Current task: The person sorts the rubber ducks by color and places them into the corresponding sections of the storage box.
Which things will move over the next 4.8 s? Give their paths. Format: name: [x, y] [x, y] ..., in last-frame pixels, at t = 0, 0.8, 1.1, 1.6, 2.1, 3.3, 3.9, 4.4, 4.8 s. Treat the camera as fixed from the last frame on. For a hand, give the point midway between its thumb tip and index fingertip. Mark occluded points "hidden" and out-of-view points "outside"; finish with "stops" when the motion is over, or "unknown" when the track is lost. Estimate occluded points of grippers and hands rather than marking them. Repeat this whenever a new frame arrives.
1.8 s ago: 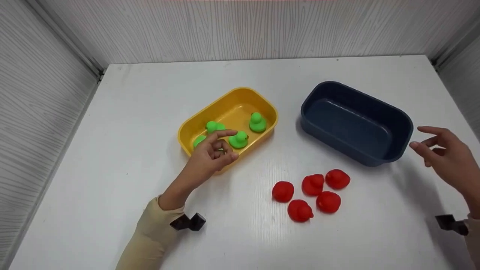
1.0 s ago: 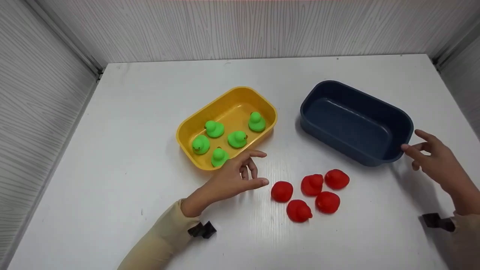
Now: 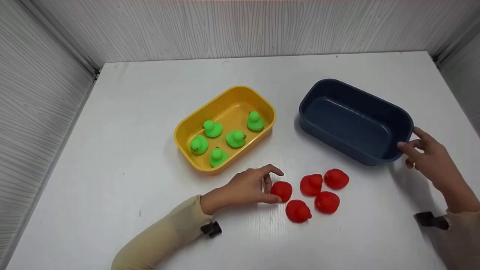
red rubber duck: [281, 191] [282, 192] [284, 181] [287, 154] [305, 125] [335, 114] [328, 117] [324, 120] [319, 119]
left hand: [279, 184] [276, 189] [277, 178] [282, 151] [300, 124] [330, 109] [325, 112] [322, 115] [316, 114]

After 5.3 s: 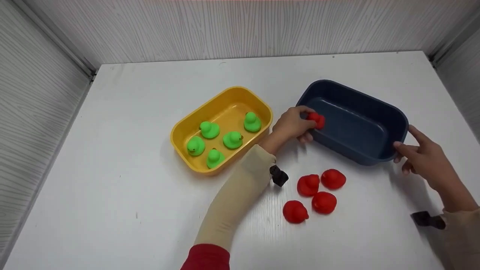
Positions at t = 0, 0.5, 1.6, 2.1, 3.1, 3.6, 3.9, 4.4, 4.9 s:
red rubber duck: [308, 185] [308, 185] [308, 185] [308, 185] [308, 178] [315, 156] [322, 139] [333, 115] [347, 114]
left hand: [312, 116] [311, 111] [315, 164] [311, 178] [308, 171] [314, 149] [319, 131] [330, 107] [345, 107]

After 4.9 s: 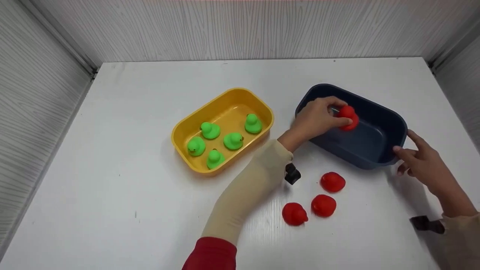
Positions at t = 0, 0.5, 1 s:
red rubber duck: [347, 118] [350, 125] [343, 134]
left hand: [346, 111] [347, 118] [343, 127]

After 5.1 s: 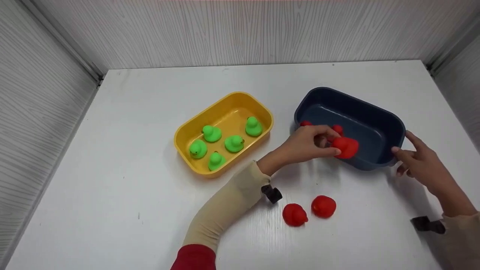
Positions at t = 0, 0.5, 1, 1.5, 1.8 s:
red rubber duck: [345, 147] [357, 130] [370, 130] [368, 140] [365, 143]
left hand: [336, 143] [347, 125] [361, 125] [361, 133] [359, 137]

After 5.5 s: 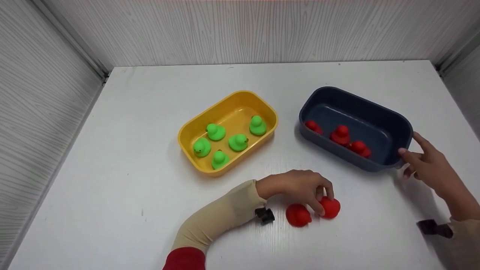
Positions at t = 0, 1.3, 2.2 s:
red rubber duck: [329, 208] [354, 164] [351, 135]
left hand: [323, 204] [347, 160] [345, 131]

